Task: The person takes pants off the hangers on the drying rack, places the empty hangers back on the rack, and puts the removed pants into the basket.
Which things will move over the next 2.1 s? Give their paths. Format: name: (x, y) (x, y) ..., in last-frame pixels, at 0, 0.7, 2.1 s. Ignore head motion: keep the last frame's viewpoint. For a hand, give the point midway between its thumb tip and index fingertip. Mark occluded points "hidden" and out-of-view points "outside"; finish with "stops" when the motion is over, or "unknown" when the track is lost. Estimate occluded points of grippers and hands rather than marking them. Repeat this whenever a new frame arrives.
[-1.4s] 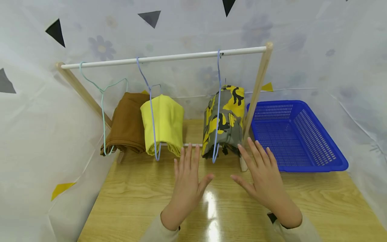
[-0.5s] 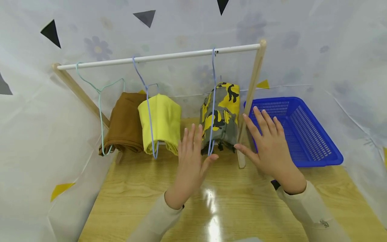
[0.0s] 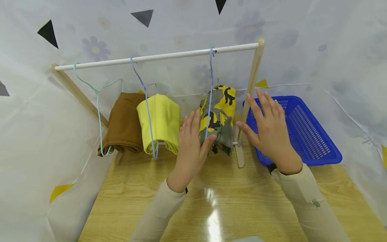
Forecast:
left hand: (208, 123) (209, 107) (214, 81)
right hand: (245, 111) (254, 72) (260, 41)

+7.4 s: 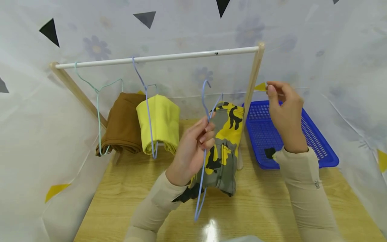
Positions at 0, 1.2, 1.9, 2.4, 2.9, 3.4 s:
light blue wire hanger: (206, 145) (204, 149) (201, 153) (199, 159) (197, 159) (196, 165)
left hand: (212, 115) (210, 120) (204, 122) (204, 129) (200, 131) (195, 137)
right hand: (270, 85) (235, 149) (240, 142) (238, 138) (233, 137) (240, 136)

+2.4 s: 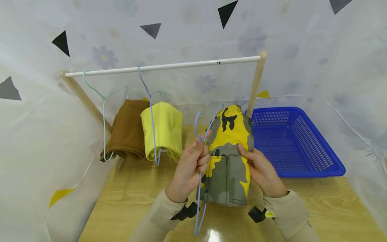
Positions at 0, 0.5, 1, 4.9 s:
yellow and gray camouflage pants: (229, 155) (225, 157) (229, 161) (301, 112)
light blue wire hanger: (201, 165) (199, 165) (198, 171) (202, 173)
left hand: (207, 135) (203, 137) (198, 143) (201, 153)
right hand: (241, 145) (236, 144) (243, 142) (316, 92)

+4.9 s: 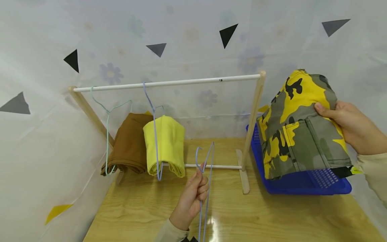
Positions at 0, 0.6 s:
yellow and gray camouflage pants: (302, 126) (295, 129)
right hand: (316, 107) (306, 112)

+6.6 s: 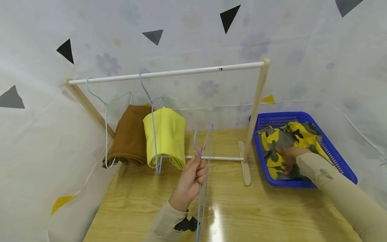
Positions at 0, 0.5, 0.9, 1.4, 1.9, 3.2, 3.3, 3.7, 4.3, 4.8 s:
yellow and gray camouflage pants: (290, 146) (287, 150) (287, 152) (287, 153) (287, 152) (289, 155) stops
light blue wire hanger: (202, 171) (201, 171) (199, 172) (201, 171) (199, 171) (207, 172) (207, 171) (210, 161) (216, 127) hidden
left hand: (202, 149) (201, 149) (200, 150) (201, 150) (199, 149) (208, 149) (208, 148) (211, 132) (214, 100) unknown
right hand: (281, 162) (294, 165) unknown

